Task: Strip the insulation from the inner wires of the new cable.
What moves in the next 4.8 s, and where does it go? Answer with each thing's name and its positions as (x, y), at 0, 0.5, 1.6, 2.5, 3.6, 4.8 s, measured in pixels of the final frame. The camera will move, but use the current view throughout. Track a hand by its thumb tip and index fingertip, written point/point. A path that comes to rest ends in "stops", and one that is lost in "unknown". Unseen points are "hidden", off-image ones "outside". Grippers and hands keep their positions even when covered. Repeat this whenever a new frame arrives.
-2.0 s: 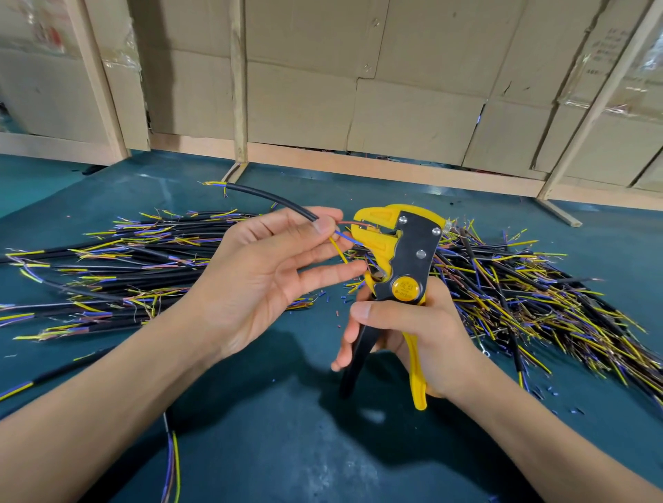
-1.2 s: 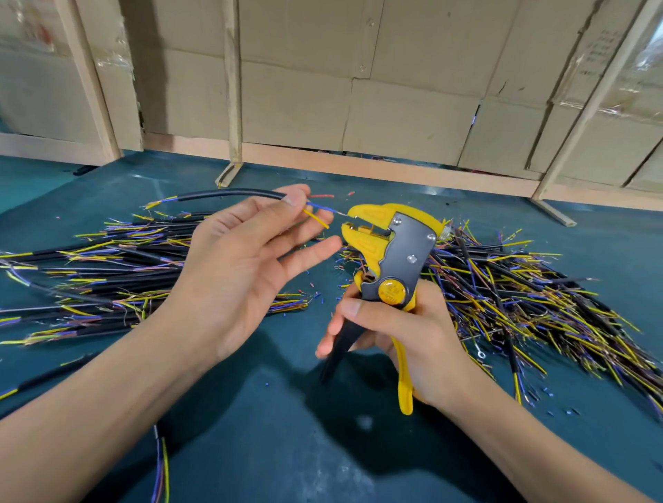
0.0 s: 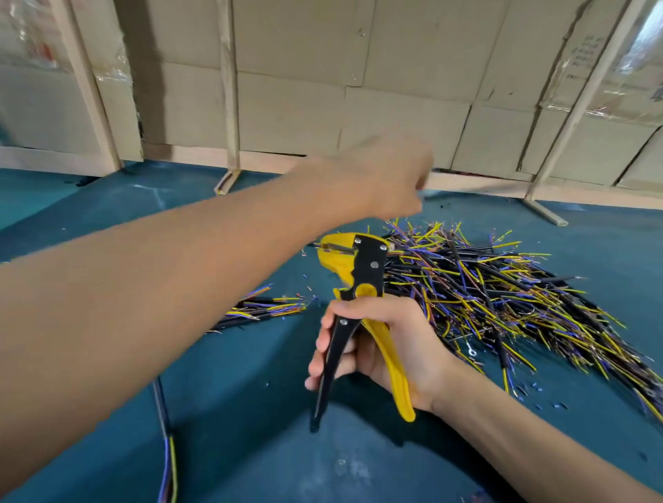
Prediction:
yellow and black wire stripper: (363, 291) (381, 284) (406, 270) (419, 264) (394, 280) (390, 277)
short black three-wire cable: hidden (232, 294) (296, 259) (304, 273) (264, 263) (264, 236)
left hand: (414, 201)/(414, 181) (263, 295)/(259, 291) (333, 257)/(335, 262) (332, 278)/(330, 275) (317, 241)/(308, 239) (297, 222)/(290, 226)
right hand: (324, 314)/(319, 332) (338, 293)/(328, 312) (363, 272)/(362, 275) (366, 264)/(359, 261) (343, 284)/(337, 308) (345, 289)/(339, 312)

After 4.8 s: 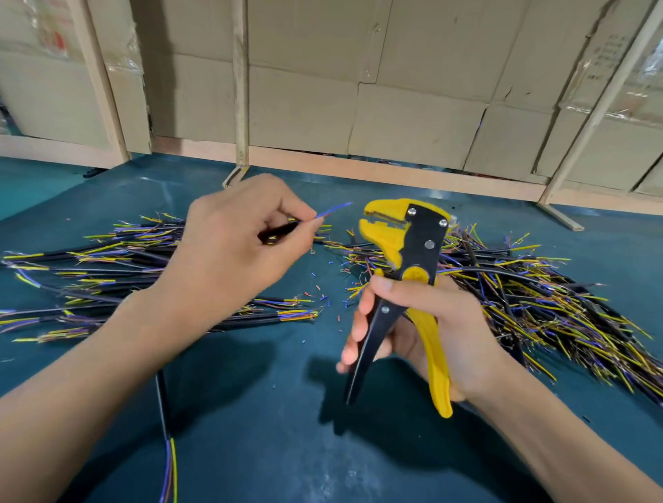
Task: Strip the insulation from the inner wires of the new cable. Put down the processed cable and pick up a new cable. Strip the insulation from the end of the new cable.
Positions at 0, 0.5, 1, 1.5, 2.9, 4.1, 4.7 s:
yellow and black wire stripper: (411, 278) (409, 286) (407, 287) (385, 298) (396, 285) (424, 269) (401, 295)
short black three-wire cable: (278, 231) (295, 244) (309, 231) hidden hidden hidden hidden
short black three-wire cable: hidden hidden hidden hidden (315, 245) (322, 253) (303, 209)
left hand: (313, 218)/(305, 221) (309, 225)/(309, 230) (319, 220)/(313, 220) (386, 217)/(389, 196) (312, 197)/(319, 164) (338, 294)/(363, 276) (330, 236)/(360, 218)
right hand: (364, 290)/(355, 313) (359, 301)/(351, 322) (355, 297)/(356, 328) (334, 317)/(329, 345) (340, 310)/(330, 300) (366, 281)/(366, 271) (349, 304)/(343, 318)

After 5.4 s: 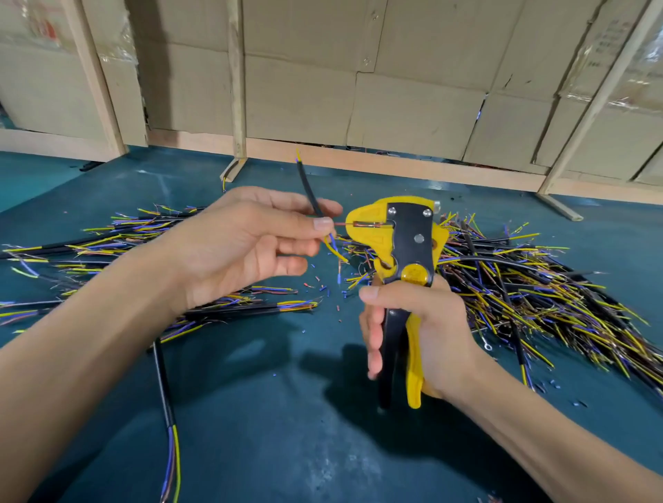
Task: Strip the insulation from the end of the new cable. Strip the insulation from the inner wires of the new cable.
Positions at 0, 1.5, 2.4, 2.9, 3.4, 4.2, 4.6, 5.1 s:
yellow and black wire stripper: (412, 276) (415, 282) (408, 271) (393, 276) (407, 268) (424, 263) (418, 264) (395, 280)
short black three-wire cable: (314, 202) (311, 189) (273, 174) hidden hidden hidden hidden hidden
short black three-wire cable: hidden hidden hidden hidden (311, 264) (314, 276) (300, 292) (287, 253)
left hand: (328, 235)/(346, 220) (350, 212)/(354, 206) (319, 192)/(311, 177) (356, 208)/(345, 199) (304, 259)/(306, 261) (345, 269)/(345, 272) (336, 243)/(340, 235) (308, 199)/(279, 181)
right hand: (355, 305)/(368, 325) (371, 286)/(375, 301) (363, 269)/(355, 299) (347, 284)/(343, 308) (363, 266)/(356, 291) (367, 266)/(365, 265) (362, 268)/(361, 271) (338, 287)/(334, 306)

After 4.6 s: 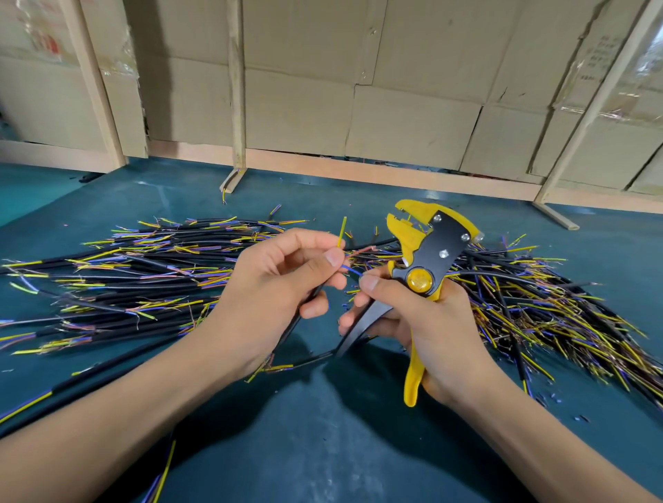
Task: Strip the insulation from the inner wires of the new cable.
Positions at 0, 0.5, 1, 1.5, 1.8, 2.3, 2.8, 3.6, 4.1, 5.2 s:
yellow and black wire stripper: (418, 280) (396, 297) (410, 297) (400, 290) (396, 295) (396, 294) (391, 298) (397, 298) (374, 300) (436, 277)
short black three-wire cable: (301, 308) (289, 270) (305, 255) (267, 246) (266, 247) (266, 245) (275, 258) (278, 257) (295, 199) hidden
left hand: (337, 260)/(341, 250) (310, 217)/(281, 198) (330, 226)/(287, 203) (314, 228)/(289, 196) (313, 230)/(290, 206) (309, 228)/(286, 208) (320, 244)/(288, 208) (317, 253)/(294, 216) (312, 200)/(321, 171) (303, 222)/(305, 221)
right hand: (363, 283)/(362, 287) (340, 304)/(336, 322) (353, 326)/(369, 349) (355, 304)/(348, 332) (351, 311)/(346, 340) (352, 311)/(348, 340) (348, 317)/(344, 343) (359, 323)/(362, 349) (348, 280)/(331, 320) (403, 253)/(395, 270)

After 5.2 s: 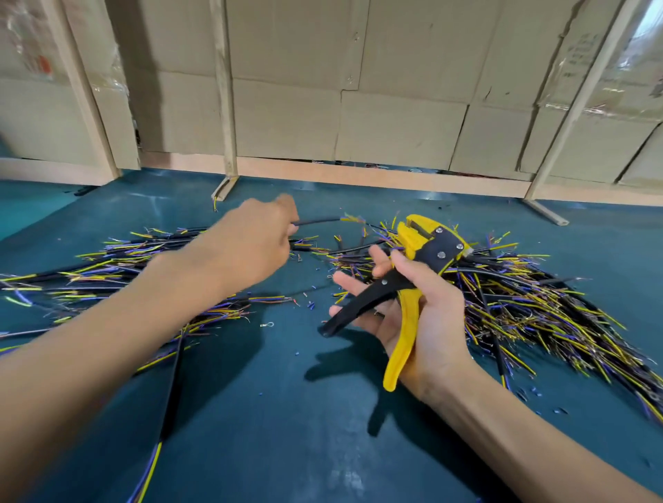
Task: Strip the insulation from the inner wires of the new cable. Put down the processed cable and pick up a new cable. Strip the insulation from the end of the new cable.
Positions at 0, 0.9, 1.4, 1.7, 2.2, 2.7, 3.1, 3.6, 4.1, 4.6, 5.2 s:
yellow and black wire stripper: (411, 278) (468, 234) (504, 185) (505, 193) (343, 261) (361, 279) (352, 277) (315, 303) (317, 302) (324, 298) (323, 301)
short black three-wire cable: (309, 221) (397, 234) hidden hidden hidden hidden hidden hidden hidden hidden hidden
short black three-wire cable: hidden (235, 214) (260, 229) (256, 224) (255, 231) (265, 238) (224, 231) (190, 221) (196, 237) (203, 242) (177, 219)
left hand: (287, 228)/(289, 227) (239, 238)/(247, 234) (268, 251)/(288, 242) (262, 241)/(281, 235) (282, 261)/(287, 236) (292, 274)/(296, 256) (257, 246)/(257, 237) (245, 226)/(230, 217) (260, 236)/(240, 231) (267, 240)/(259, 236) (221, 207)/(237, 221)
right hand: (378, 256)/(372, 273) (461, 198)/(434, 206) (457, 186)/(458, 195) (452, 201)/(466, 205) (290, 303)/(306, 271) (329, 257)/(324, 272) (301, 280)/(319, 288) (255, 327)/(260, 358) (258, 330)/(265, 356) (279, 337)/(287, 354) (269, 327)/(264, 348)

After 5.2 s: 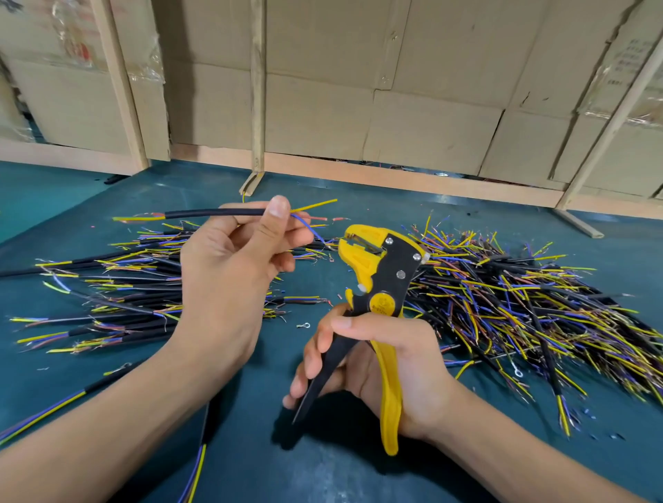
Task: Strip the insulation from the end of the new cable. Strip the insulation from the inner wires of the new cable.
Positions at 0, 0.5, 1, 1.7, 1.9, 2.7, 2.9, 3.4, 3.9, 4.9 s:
yellow and black wire stripper: (380, 305) (376, 313) (379, 311) (373, 297) (374, 298) (437, 277) (457, 261) (453, 262) (430, 276) (409, 285)
short black three-wire cable: (233, 212) (250, 238) (249, 242) (289, 119) (472, 210) hidden hidden hidden hidden hidden
short black three-wire cable: hidden hidden hidden hidden hidden (332, 243) (351, 254) (330, 281) (318, 283) (321, 238)
left hand: (279, 201)/(290, 217) (312, 230)/(308, 229) (312, 226)/(298, 229) (338, 138)/(323, 157) (448, 219)/(446, 186) (329, 236)/(332, 235) (349, 247)/(356, 241) (371, 242)/(370, 244) (352, 231)/(354, 242) (341, 225)/(339, 228)
right hand: (324, 329)/(317, 351) (316, 342)/(315, 359) (322, 345)/(321, 362) (322, 310)/(315, 343) (321, 314)/(317, 346) (372, 277)/(354, 285) (392, 253)/(372, 254) (392, 255)/(387, 260) (374, 266)/(364, 276) (357, 305)/(352, 327)

